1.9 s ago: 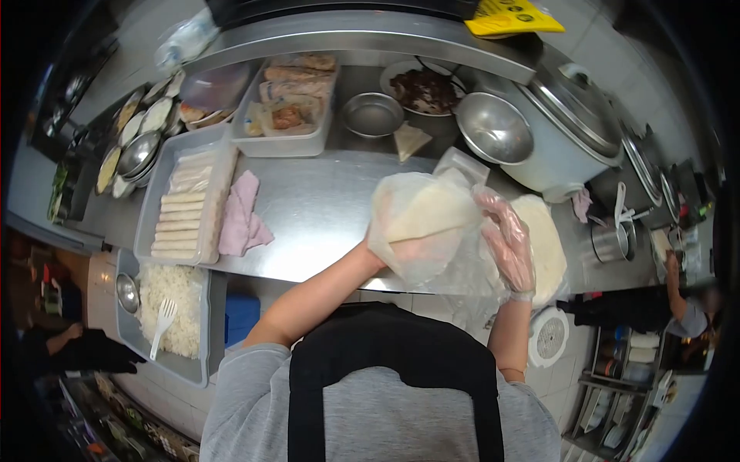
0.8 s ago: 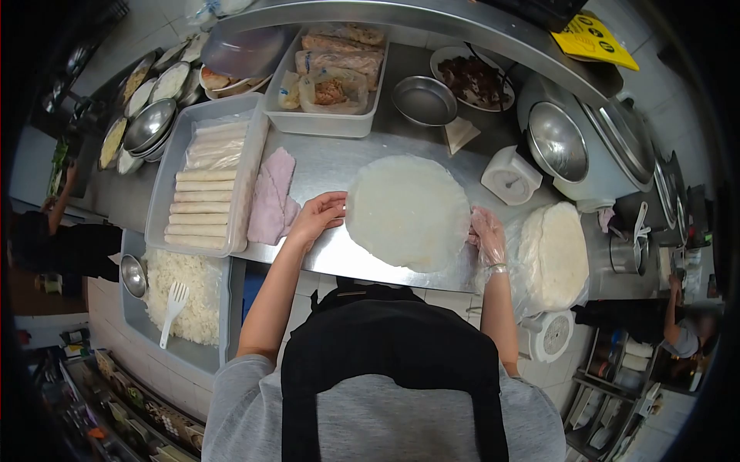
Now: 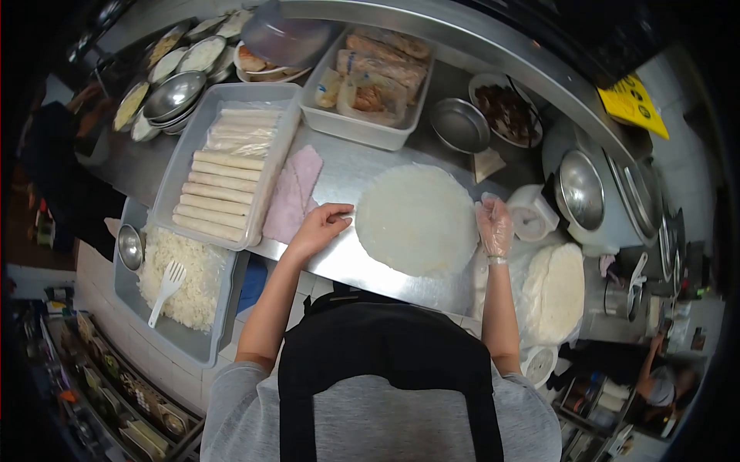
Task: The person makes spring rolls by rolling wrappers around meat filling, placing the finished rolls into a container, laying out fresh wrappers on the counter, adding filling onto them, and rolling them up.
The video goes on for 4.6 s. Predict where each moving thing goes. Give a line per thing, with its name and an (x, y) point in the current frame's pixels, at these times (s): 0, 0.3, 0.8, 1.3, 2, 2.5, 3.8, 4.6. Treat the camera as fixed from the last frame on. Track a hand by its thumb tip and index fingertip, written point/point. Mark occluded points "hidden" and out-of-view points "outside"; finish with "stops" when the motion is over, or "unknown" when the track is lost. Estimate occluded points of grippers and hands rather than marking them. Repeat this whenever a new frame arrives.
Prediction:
left hand: (348, 216)/(350, 205) (337, 97)/(330, 86) (363, 84)/(358, 73) (360, 58)/(364, 54) (347, 87)/(348, 86) (357, 61)/(368, 65) (345, 69)/(351, 72) (308, 204)/(297, 187)
right hand: (479, 204)/(484, 198) (404, 96)/(408, 94) (373, 95)/(368, 99) (374, 81)/(377, 83) (370, 82)/(373, 82) (371, 77)/(374, 73) (376, 102)/(378, 88) (592, 193)/(605, 177)

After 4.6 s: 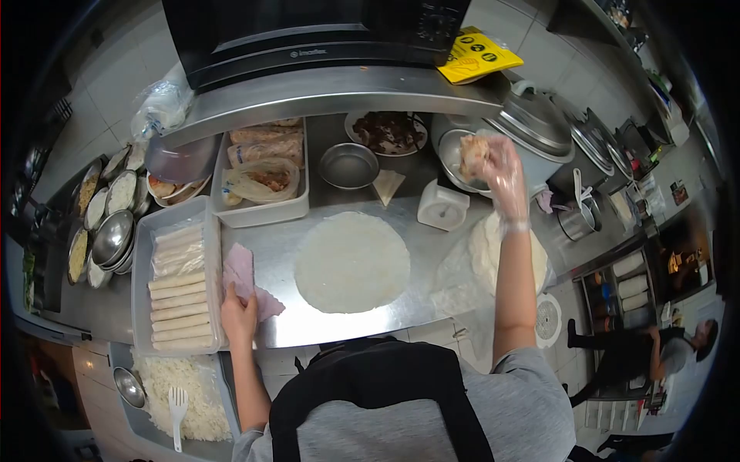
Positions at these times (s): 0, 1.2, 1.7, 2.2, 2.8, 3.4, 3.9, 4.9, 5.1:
portion of meat filling: (472, 156) (468, 175) stops
pink cloth: (247, 283) (258, 285) (239, 291) (227, 285) (228, 288) (231, 291) (240, 289) (265, 290) (267, 289)
right hand: (468, 159)/(475, 138) (472, 136)/(460, 129) (274, 177)/(268, 172) (270, 187)/(264, 189) (261, 186)/(263, 178) (279, 185)/(280, 183) (312, 158)/(308, 151) (493, 146)/(495, 144) (497, 153)/(497, 149)

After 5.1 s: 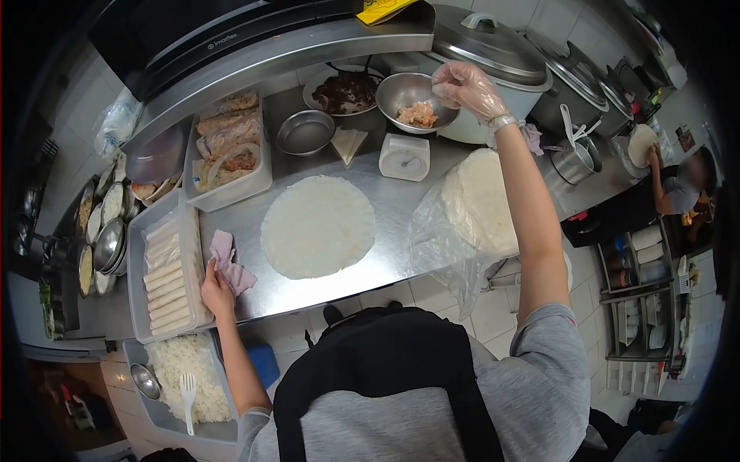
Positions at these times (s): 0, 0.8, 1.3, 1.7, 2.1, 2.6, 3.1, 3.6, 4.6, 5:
shiny steel bowl: (416, 103) (416, 103) (416, 103) (416, 103) (416, 103) (416, 103) (416, 103) (419, 101) (394, 130) (428, 139)
portion of meat filling: (417, 114) (412, 111) (415, 116) (415, 116) (415, 116) (415, 116) (415, 116) (415, 117) (389, 155) (419, 169)
left hand: (218, 268)/(214, 256) (218, 270)/(213, 259) (219, 269)/(214, 259) (222, 269)/(217, 262) (225, 273)/(215, 261) (219, 278)/(214, 266) (236, 252)/(214, 239) (383, 94)/(378, 95) (367, 152)/(357, 147) (398, 147)/(389, 139)
right hand: (437, 85)/(438, 81) (424, 95)/(423, 89) (431, 76)/(436, 73) (425, 71)/(427, 72) (311, 110)/(300, 97) (231, 136)/(234, 135) (370, 169)/(364, 170) (467, 178)/(461, 181) (379, 162)/(375, 145) (416, 160)/(411, 145)

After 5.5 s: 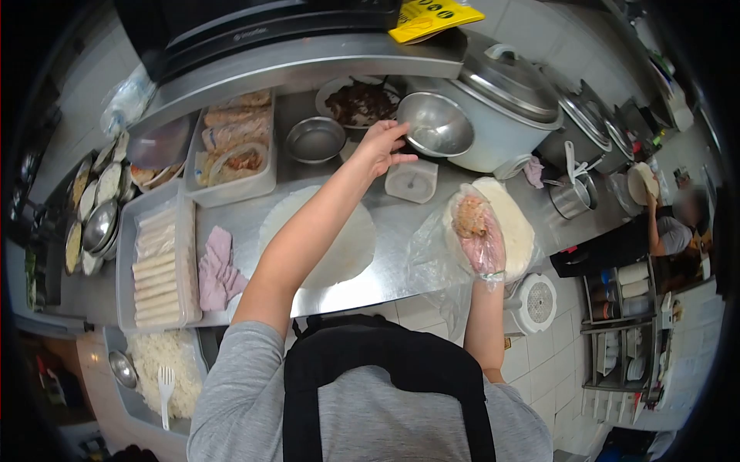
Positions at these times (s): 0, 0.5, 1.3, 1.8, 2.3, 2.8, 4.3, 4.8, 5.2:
portion of meat filling: (471, 216) (317, 233) (313, 244) (304, 243) (304, 241) (300, 242) (296, 243) (290, 244) (285, 245)
left hand: (406, 121)/(400, 121) (286, 265)/(285, 260) (286, 278)/(287, 271) (286, 279)/(287, 273) (287, 279)/(287, 273) (286, 280)/(287, 273) (273, 285)/(269, 272) stops
right hand: (486, 207)/(473, 191) (310, 239)/(310, 225) (317, 253)/(304, 226) (301, 249)/(290, 232) (299, 249)/(293, 237) (309, 256)/(296, 241) (291, 265)/(275, 243) (292, 251)/(292, 237) (279, 251)/(279, 240)

